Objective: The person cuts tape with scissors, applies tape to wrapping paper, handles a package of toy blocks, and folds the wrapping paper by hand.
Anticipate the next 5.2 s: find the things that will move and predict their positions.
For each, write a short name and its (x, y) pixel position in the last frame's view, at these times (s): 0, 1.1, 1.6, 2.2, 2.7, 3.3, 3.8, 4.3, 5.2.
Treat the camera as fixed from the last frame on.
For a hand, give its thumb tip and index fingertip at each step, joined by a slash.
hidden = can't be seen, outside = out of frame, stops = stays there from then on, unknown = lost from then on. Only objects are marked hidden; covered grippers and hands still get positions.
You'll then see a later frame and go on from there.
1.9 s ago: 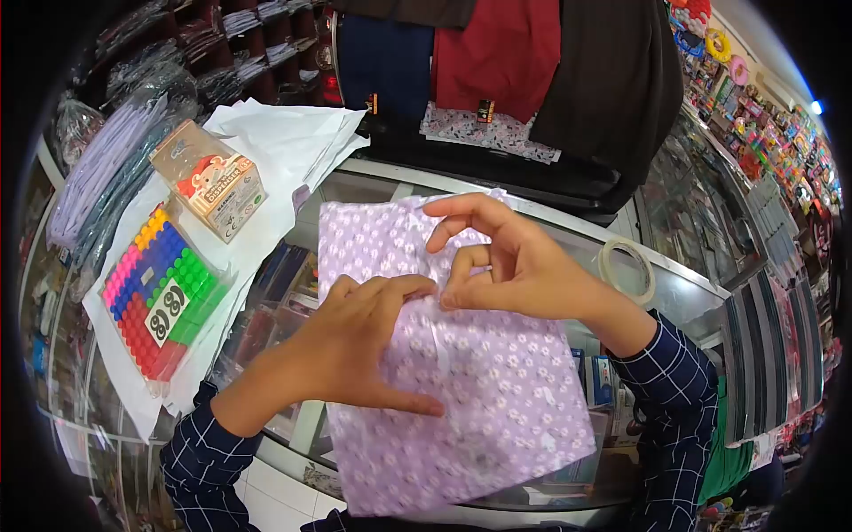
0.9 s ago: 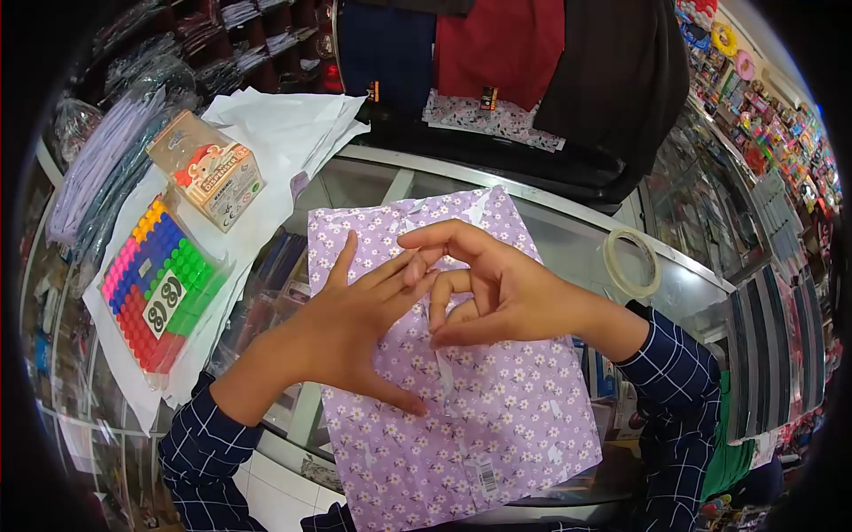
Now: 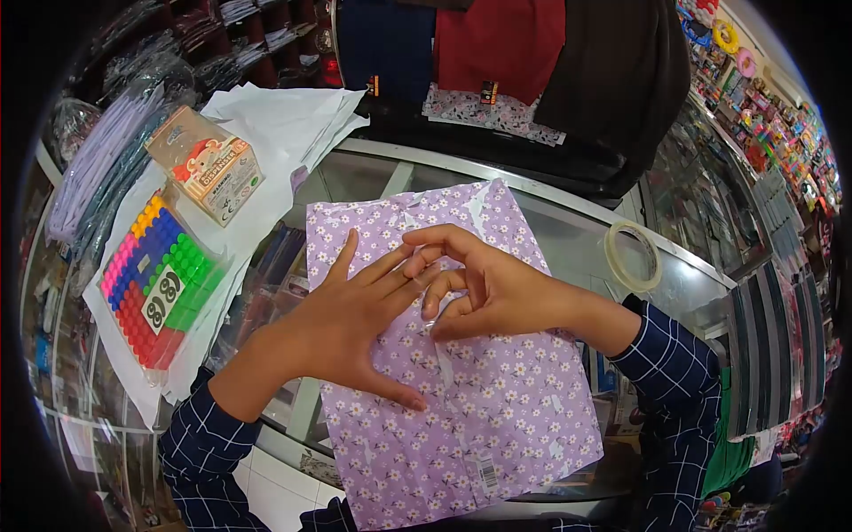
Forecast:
purple floral wrapping paper: (443, 354) (443, 354) (443, 354) (443, 354) (443, 354) (443, 354) (443, 354) (443, 354) (466, 374)
left hand: (414, 408)/(429, 271) (420, 403)/(421, 337) (416, 407)/(422, 361) (418, 402)/(423, 354) (415, 402)/(428, 358) (407, 407)/(434, 359) (408, 403)/(432, 357) (412, 399)/(431, 350) (454, 393)/(438, 348)
right hand: (438, 340)/(402, 243) (435, 336)/(399, 242) (434, 338)/(399, 244) (430, 329)/(407, 239) (425, 327)/(409, 242) (423, 317)/(400, 256) (406, 266)/(382, 204) (397, 209)/(400, 169) (542, 413)/(528, 378)

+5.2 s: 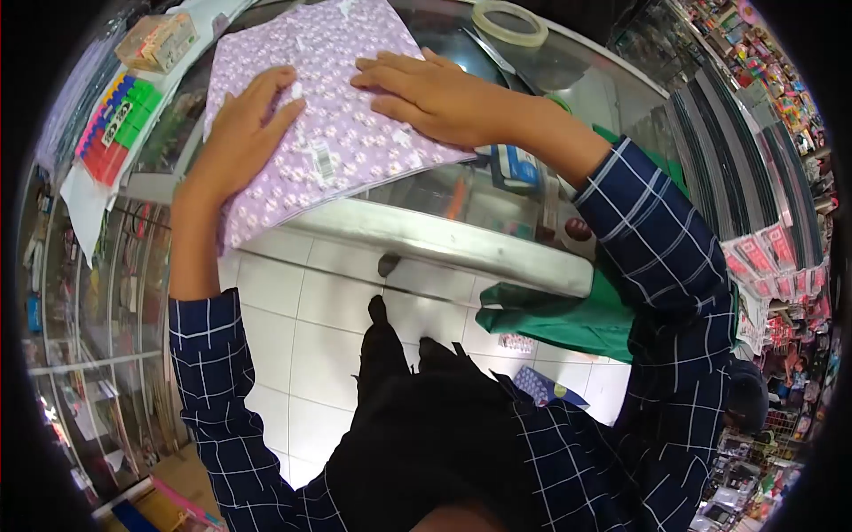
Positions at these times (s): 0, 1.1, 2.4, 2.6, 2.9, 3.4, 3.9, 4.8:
purple floral wrapping paper: (326, 113) (319, 108) (283, 66) (273, 73) (297, 43) (287, 65) (285, 78) (292, 58)
left hand: (295, 105)/(289, 78) (268, 122)/(265, 106) (258, 104)/(263, 69) (251, 96)/(255, 76) (207, 108)/(211, 83) (200, 185)/(201, 114) (206, 227)/(213, 157) (199, 133)/(194, 114)
right hand: (374, 108)/(359, 79) (310, 96)/(294, 87) (290, 63)/(296, 48) (329, 135)/(312, 104) (409, 72)/(388, 31) (328, 116)/(338, 64) (396, 146)/(377, 105) (380, 58)/(380, 43)

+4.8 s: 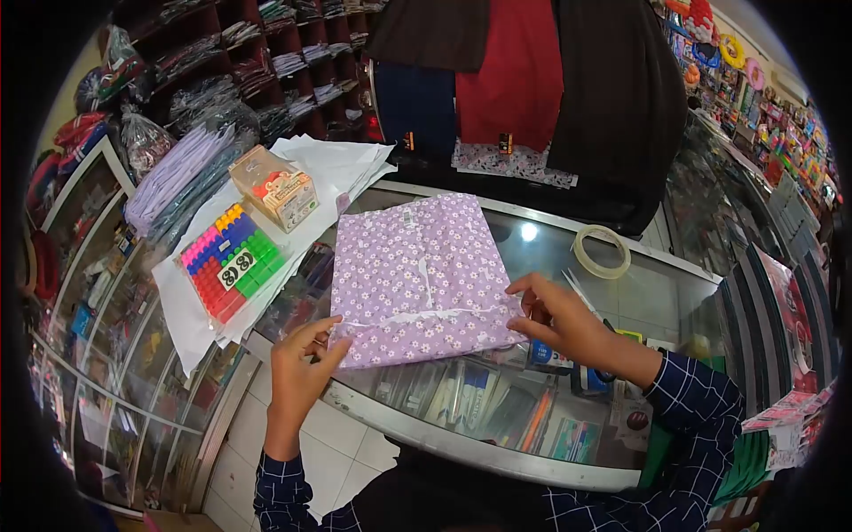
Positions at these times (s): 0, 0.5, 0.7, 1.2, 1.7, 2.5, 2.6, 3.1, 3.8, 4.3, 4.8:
package of colorful toy blocks: (229, 263) (229, 263) (229, 263) (229, 263) (229, 263) (229, 263) (231, 262) (206, 238) (411, 277) (416, 276) (415, 283)
left hand: (343, 340)/(336, 319) (344, 348)/(333, 323) (339, 351)/(324, 321) (332, 333)/(325, 309) (348, 350)/(350, 338) (249, 246)/(207, 232) (224, 251)/(179, 260) (200, 241)/(144, 248) (379, 256)/(343, 236) (383, 208)/(375, 202) (406, 214)/(404, 212)
right hand: (513, 324)/(511, 305) (519, 328)/(501, 305) (519, 319)/(504, 304) (513, 288)/(503, 276) (497, 321)/(493, 288) (467, 382)/(458, 316) unknown

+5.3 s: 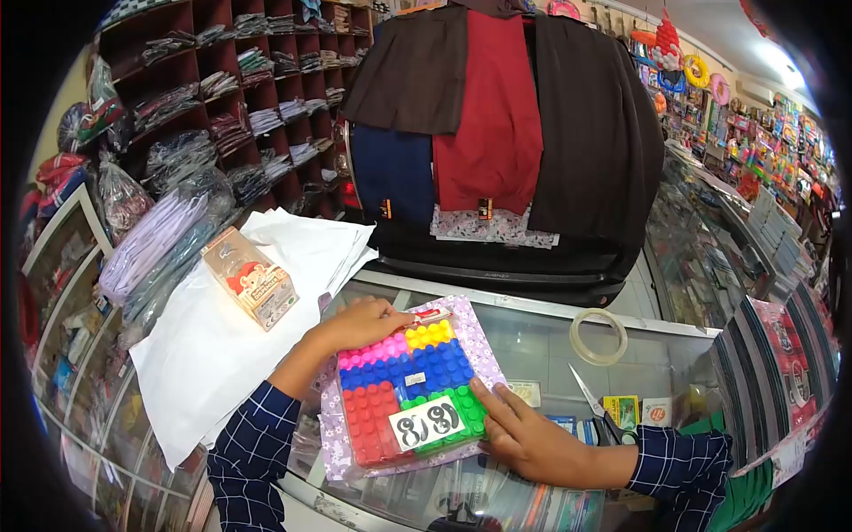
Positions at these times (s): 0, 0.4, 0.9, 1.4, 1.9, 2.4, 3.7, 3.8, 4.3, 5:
package of colorful toy blocks: (409, 391) (411, 393) (408, 393) (411, 392) (410, 392) (415, 390) (432, 398) (440, 402) (435, 405) (202, 349)
left hand: (408, 320)/(390, 323) (423, 351)/(397, 355) (412, 353)/(415, 323) (383, 325)/(387, 326) (387, 336)/(388, 332) (385, 339)/(378, 340) (376, 412)/(449, 312) (385, 418)/(456, 323) (398, 431)/(448, 333) (185, 345)/(176, 306)
right hand: (493, 447)/(487, 431) (490, 453)/(487, 441) (492, 452)/(490, 438) (499, 448)/(485, 425) (494, 447)/(483, 427) (519, 453)/(490, 417) (519, 460)/(505, 401) (517, 460)/(506, 401) (515, 463)/(499, 391) (495, 446)/(495, 419)

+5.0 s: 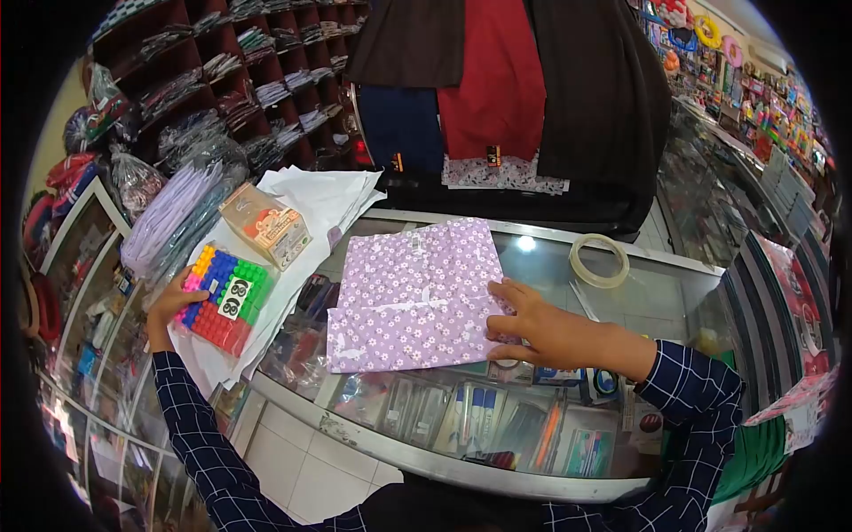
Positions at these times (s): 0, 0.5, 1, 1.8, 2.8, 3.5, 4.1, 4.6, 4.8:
left hand: (206, 295)/(197, 263) (368, 356)/(348, 301) (375, 382)/(373, 366) (348, 400)/(353, 376) (357, 356)/(359, 330) (421, 446)/(400, 373) (430, 456)/(412, 373) (425, 453)/(412, 369) (389, 420)/(375, 357)
right hand: (494, 360)/(494, 334) (497, 371)/(481, 307) (497, 375)/(469, 336) (526, 386)/(505, 371) (500, 351)/(462, 317) (455, 413)/(432, 369) (452, 433)/(443, 365) (477, 408)/(482, 336) (455, 421)/(442, 357)

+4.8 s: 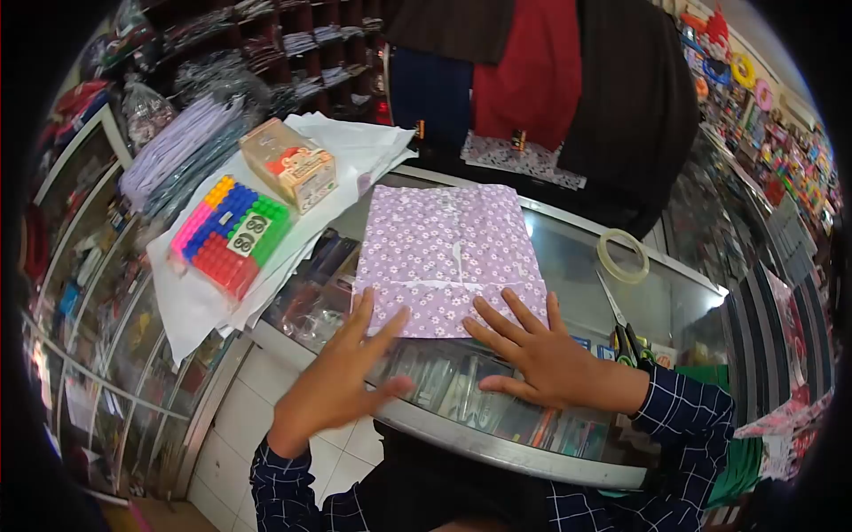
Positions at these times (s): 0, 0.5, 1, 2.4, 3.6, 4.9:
purple floral wrapping paper: (449, 261) (461, 258) (461, 258) (461, 258) (487, 253) (498, 269)
left hand: (414, 384)/(404, 314) (215, 230)/(211, 243) (203, 228)/(183, 231) (439, 384)/(446, 310) (476, 312)/(493, 246) (553, 331)/(547, 318)
right hand: (481, 390)/(471, 322) (484, 389)/(472, 322) (497, 352)/(489, 299) (484, 381)/(489, 300) (556, 289)/(563, 277) (544, 358)/(563, 267)

